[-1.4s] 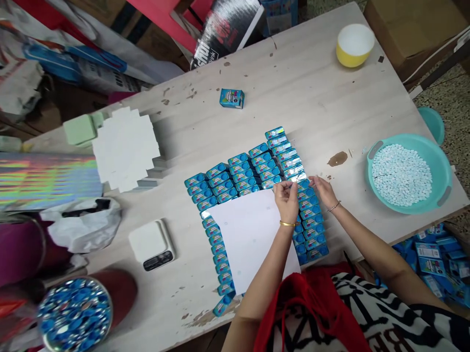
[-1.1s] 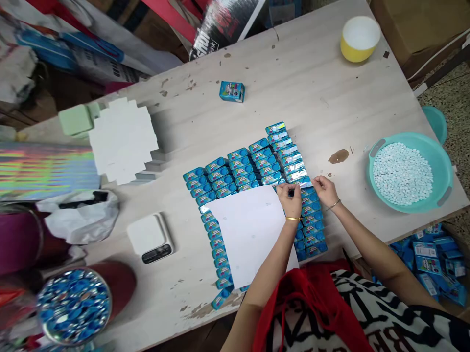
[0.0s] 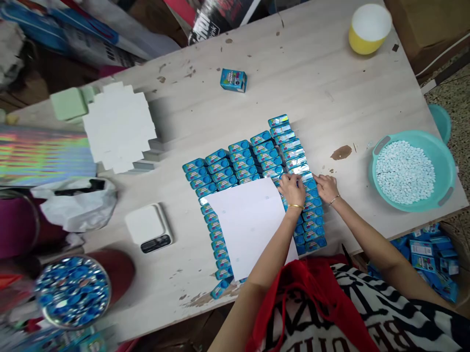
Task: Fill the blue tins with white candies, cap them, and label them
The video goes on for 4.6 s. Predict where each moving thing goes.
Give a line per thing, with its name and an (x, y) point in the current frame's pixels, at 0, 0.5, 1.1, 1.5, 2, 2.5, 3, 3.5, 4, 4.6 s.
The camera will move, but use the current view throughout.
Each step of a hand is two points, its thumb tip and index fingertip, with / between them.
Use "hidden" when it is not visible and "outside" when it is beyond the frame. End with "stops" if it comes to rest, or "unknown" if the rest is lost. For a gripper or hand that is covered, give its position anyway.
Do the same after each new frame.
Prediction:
white sticker backing sheet: (248, 225) (248, 225) (264, 255) (258, 256) (259, 245) (248, 230) stops
holographic sticker strip: hidden hidden hidden hidden (189, 276) (223, 267) (316, 205) (312, 185) stops
left hand: (301, 179)/(302, 178) (223, 204)/(225, 192) (226, 261)/(230, 248) (198, 252)/(204, 241) (177, 281)/(184, 276) (203, 286)/(202, 284) (307, 206)/(304, 210) (304, 187)/(304, 191) stops
right hand: (319, 183)/(311, 176) (302, 186)/(297, 175) (232, 243)/(248, 240) (192, 277)/(221, 259) (196, 255)/(221, 244) (233, 245)/(238, 241) (324, 202)/(327, 207) (320, 182)/(321, 186) (317, 181)/(318, 185) (324, 192)/(315, 185)

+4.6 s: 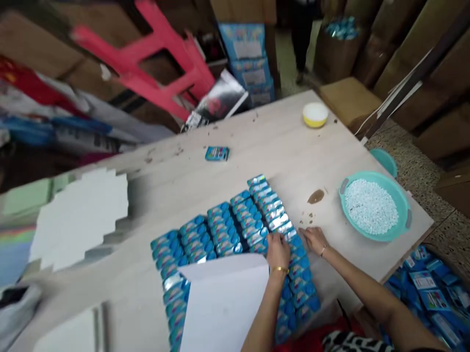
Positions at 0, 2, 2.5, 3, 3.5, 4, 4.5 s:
white sticker backing sheet: (222, 303) (250, 304) (282, 292) outside outside outside outside
right hand: (308, 238)/(299, 231) outside (331, 350)/(314, 320) outside/(279, 310) outside outside unknown

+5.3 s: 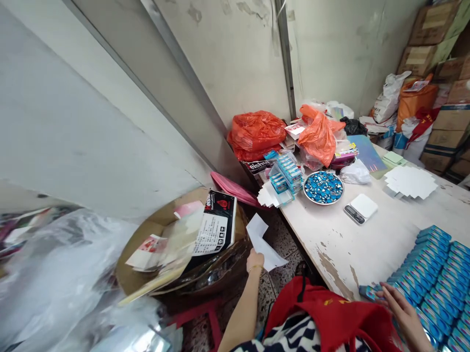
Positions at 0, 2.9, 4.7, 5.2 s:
left hand: (258, 253)/(257, 250) (258, 206)/(255, 203) unknown
right hand: (385, 289)/(378, 284) (329, 226)/(330, 233) (333, 250)/(333, 250) (363, 292)/(362, 293)

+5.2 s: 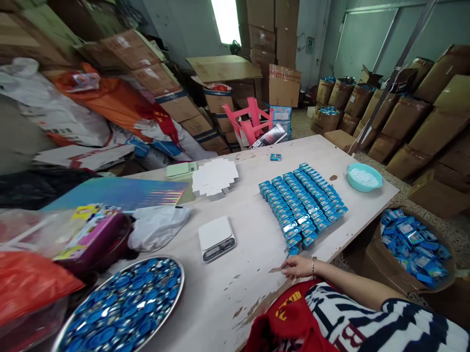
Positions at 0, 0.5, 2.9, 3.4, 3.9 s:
right hand: (279, 276)/(281, 275) (319, 244)/(316, 245) unknown

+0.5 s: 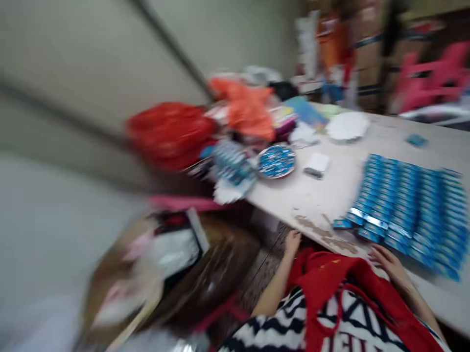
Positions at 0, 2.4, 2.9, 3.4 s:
white lined label sheet: hidden (202, 173) (204, 149) (226, 129)
left hand: (303, 230)/(301, 229) (193, 178)/(191, 175) (191, 158)/(194, 159) (232, 169)/(235, 164)

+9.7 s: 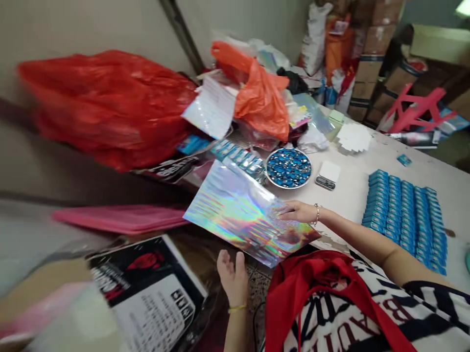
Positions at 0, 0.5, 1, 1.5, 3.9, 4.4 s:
holographic sticker sheet: (246, 213) (331, 220) (324, 224) (319, 227) outside outside
left hand: (241, 260)/(224, 254) (312, 222)/(308, 217) unknown
right hand: (278, 224)/(276, 219) (347, 230)/(344, 232) unknown

